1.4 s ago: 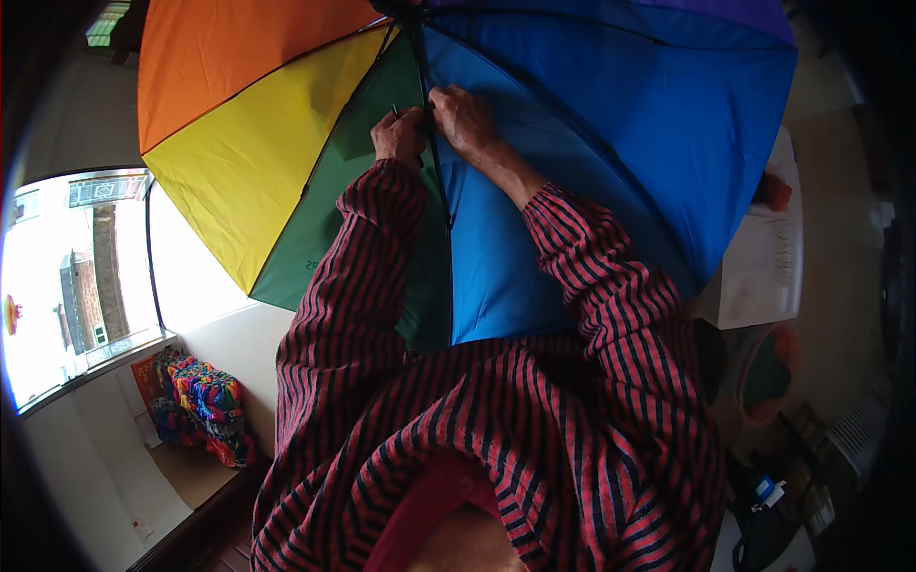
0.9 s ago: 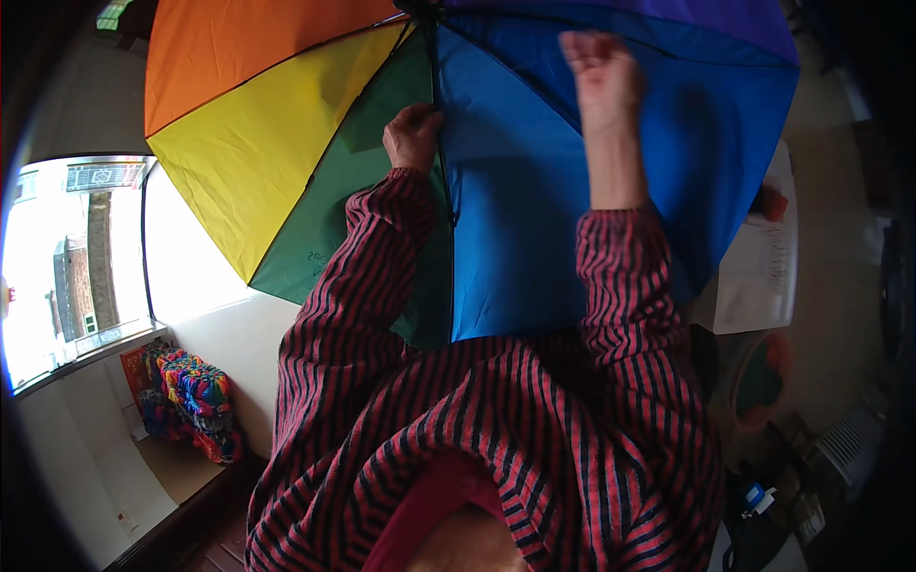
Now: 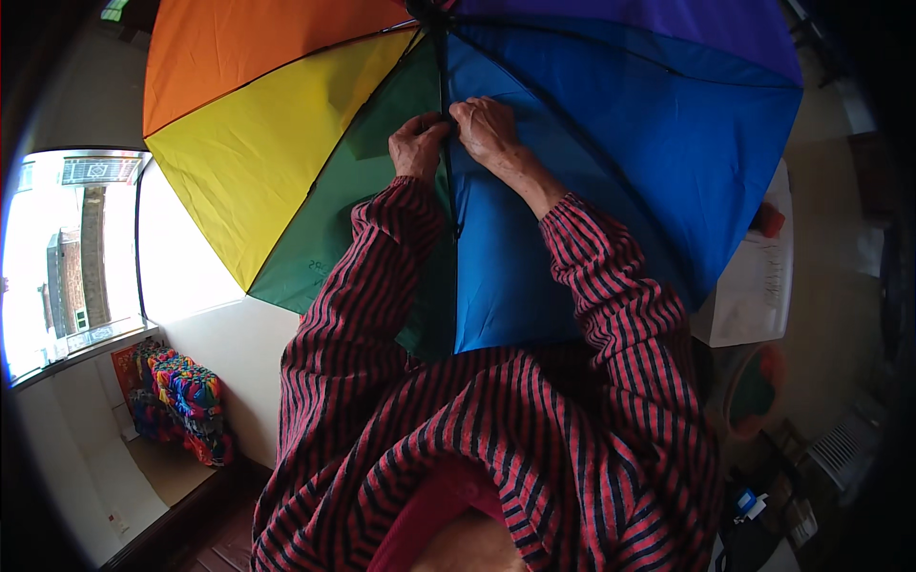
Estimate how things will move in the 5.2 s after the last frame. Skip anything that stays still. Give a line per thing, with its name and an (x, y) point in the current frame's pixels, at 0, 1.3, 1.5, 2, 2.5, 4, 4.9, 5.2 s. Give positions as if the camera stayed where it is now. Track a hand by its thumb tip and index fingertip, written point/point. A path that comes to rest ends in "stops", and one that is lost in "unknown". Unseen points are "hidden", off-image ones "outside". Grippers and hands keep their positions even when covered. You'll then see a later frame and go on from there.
sewing needle with thread: (449, 114) (581, 34) (655, 71) (452, 108) (460, 83) (460, 70) (451, 91) (448, 98)
left hand: (444, 121)/(441, 118) (443, 126)/(433, 120) (444, 126)/(434, 116) (448, 122)/(439, 113) (448, 121)/(438, 114) (439, 112)/(438, 114) (452, 126)/(449, 110) (422, 98)/(426, 98)
right hand: (462, 114)/(463, 117) (611, 39)/(601, 37) (688, 64)/(683, 65) (463, 108)/(466, 109) (460, 107)/(459, 105) (469, 65)/(461, 65) outside (460, 103)/(458, 99)

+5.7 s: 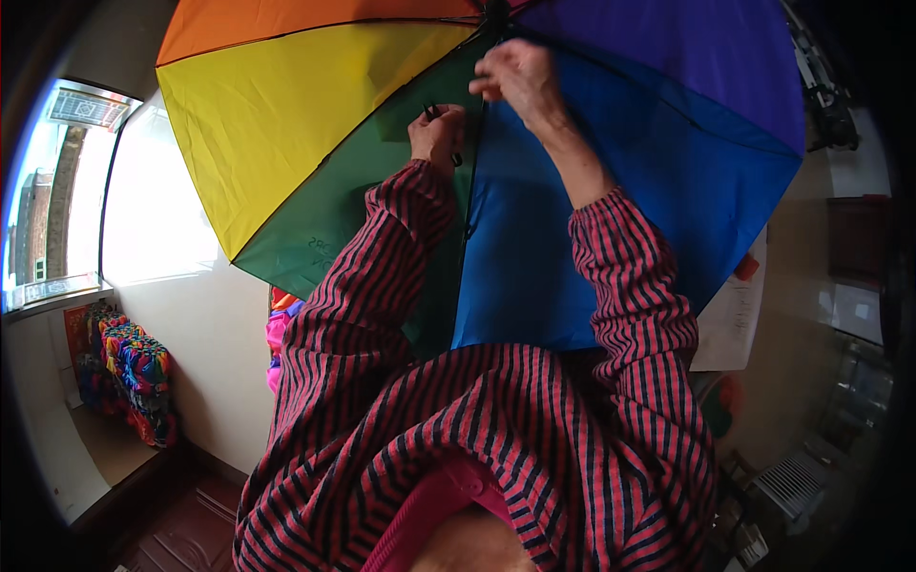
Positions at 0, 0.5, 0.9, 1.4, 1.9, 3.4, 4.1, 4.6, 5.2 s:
rainbow umbrella: (484, 122) (485, 121) (494, 123) (493, 123) (485, 125) (454, 128) (473, 104) (490, 90) (479, 128)
sewing needle with thread: (477, 69) (351, 28) (248, 156) (242, 198) (244, 302) (513, 181) (563, 176) hidden hidden
left hand: (458, 110)/(462, 111) (462, 116)/(461, 123) (470, 125)/(457, 121) (471, 117)/(469, 119) (459, 122)/(456, 121) (477, 205)/(463, 194) (445, 214)/(431, 205) (452, 226)/(446, 218) (457, 218)/(449, 213)
right hand: (474, 74)/(480, 74) (373, 71)/(373, 60) (272, 175)/(273, 168) (273, 223)/(273, 213) (273, 325)/(272, 315) (528, 188)/(531, 190) (562, 182)/(567, 172) (563, 203)/(574, 192) (620, 161)/(614, 153)

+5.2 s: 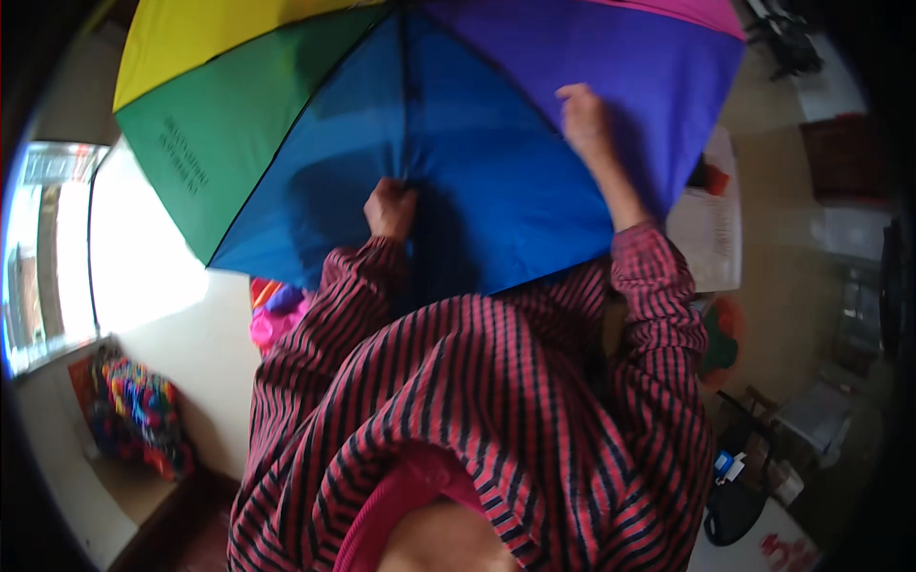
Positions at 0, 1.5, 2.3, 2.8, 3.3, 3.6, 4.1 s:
rainbow umbrella: (415, 93) (411, 145) (409, 136) stops
sewing needle with thread: hidden (405, 187) (426, 153) (442, 128) (412, 187) (405, 183) hidden
small black thread snips: hidden hidden hidden (390, 194) (384, 195) (376, 195) (370, 197)
left hand: (409, 190)/(401, 186) (401, 192)/(401, 193) (398, 188)/(401, 191) (409, 194)/(406, 190) (407, 199)/(402, 192) (400, 189)/(401, 186) (386, 191)/(391, 197)
right hand: (572, 96)/(564, 89) (414, 189)/(415, 187) (417, 177)/(422, 182) (452, 123)/(454, 131) (420, 189)/(422, 191) (414, 185)/(417, 185) (418, 182)/(421, 182)

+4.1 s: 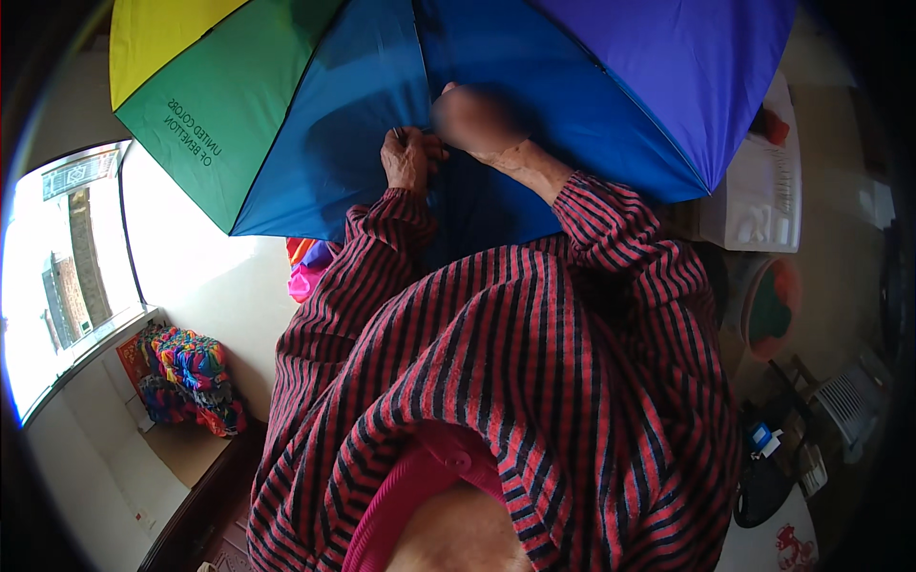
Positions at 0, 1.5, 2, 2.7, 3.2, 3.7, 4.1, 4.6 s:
rainbow umbrella: (432, 69) (430, 71) (430, 70) (450, 42) (437, 69) stops
sewing needle with thread: hidden (444, 122) (434, 100) (428, 107) (424, 112) (432, 50) (437, 4) (392, 7)
left hand: (415, 127)/(422, 133) (439, 134)/(438, 131) (429, 134)/(423, 132) (430, 120)/(417, 119) (404, 119)/(413, 121) (423, 125)/(421, 130) (433, 150)/(440, 131) (427, 126)/(426, 120)
right hand: (449, 116)/(452, 115) (454, 125)/(456, 125) (437, 120)/(442, 117) (378, 79)/(387, 96) (428, 107)/(432, 109) (442, 38)/(440, 40) (441, 9)/(444, 14) (404, 10)/(411, 15)

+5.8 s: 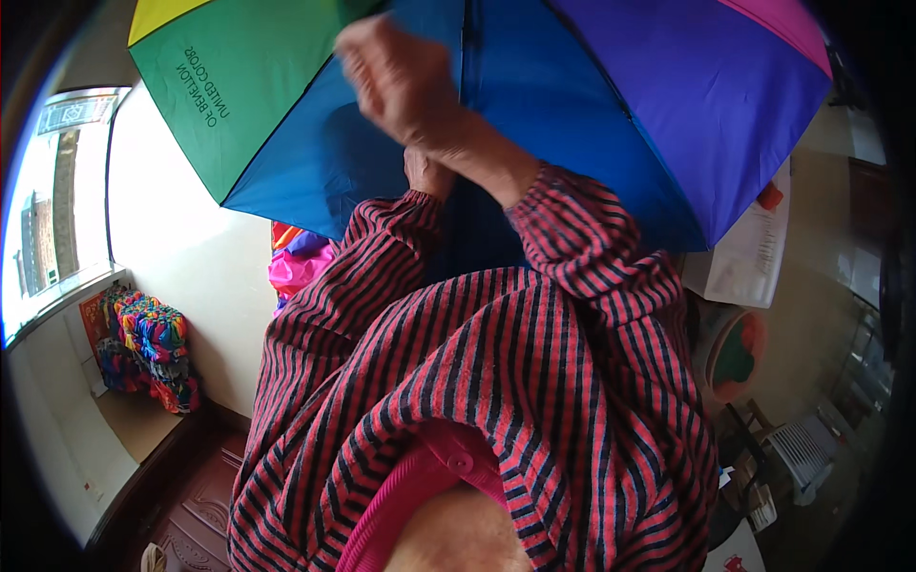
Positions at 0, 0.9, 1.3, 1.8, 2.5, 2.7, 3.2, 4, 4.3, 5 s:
rainbow umbrella: (472, 77) (467, 66) (475, 43) (482, 31) stops
sewing needle with thread: (341, 43) (285, 174) (561, 4) (467, 29) (472, 25) (473, 27) (497, 23) (469, 29) (461, 26) (472, 26)
left hand: (454, 144)/(440, 132) (435, 136)/(426, 136) (403, 48)/(406, 45) (441, 34)/(444, 32) (444, 29)/(449, 37) (441, 31)/(444, 37) (450, 32)/(449, 32) (446, 32)/(449, 31) (454, 32)/(457, 33) (446, 30)/(451, 33)
right hand: (342, 60)/(348, 46) (303, 189)/(299, 175) (562, 3)/(562, 4) (480, 34)/(482, 35) (482, 24)/(482, 26) (481, 24)/(482, 25) (505, 13)/(502, 14) (481, 31)/(482, 32) (478, 23)/(476, 27) (483, 24)/(483, 23)

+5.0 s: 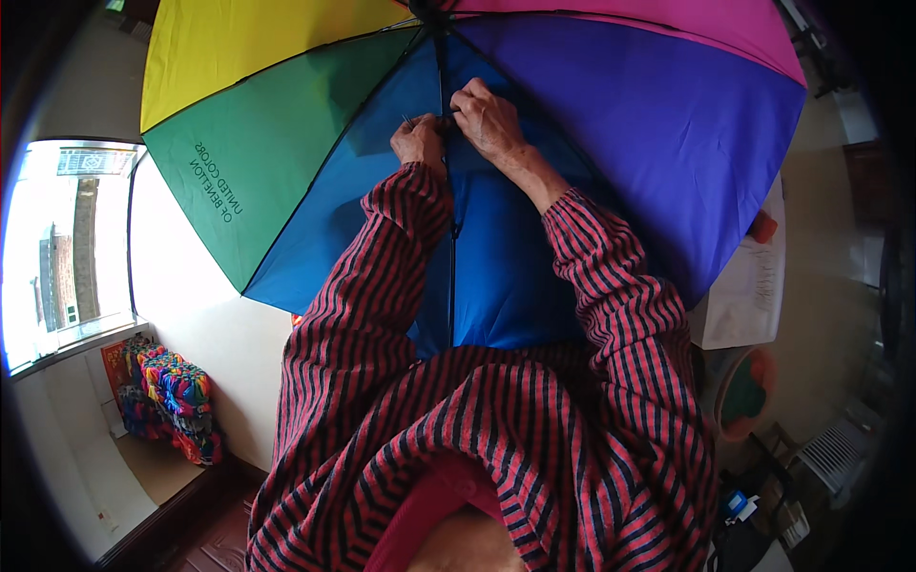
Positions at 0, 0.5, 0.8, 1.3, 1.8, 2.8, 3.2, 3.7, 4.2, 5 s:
sewing needle with thread: (452, 110) (458, 103) (547, 46) (468, 96) (452, 111) (410, 3) (422, 7) (437, 101) (450, 51) (451, 12)
left hand: (429, 115)/(435, 117) (438, 113)/(440, 113) (442, 126)/(432, 121) (444, 122)/(433, 112) (445, 124)/(438, 115) (446, 121)/(439, 106) (430, 111)/(431, 110) (418, 106)/(423, 106) (426, 114)/(427, 116) (444, 130)/(445, 114)
right hand: (462, 107)/(462, 106) (469, 107)/(467, 105) (547, 55)/(541, 57) (476, 90)/(479, 92) (458, 113)/(460, 111) outside/(422, 13) outside (448, 102)/(450, 103) (462, 35)/(461, 41) (459, 11)/(464, 19)

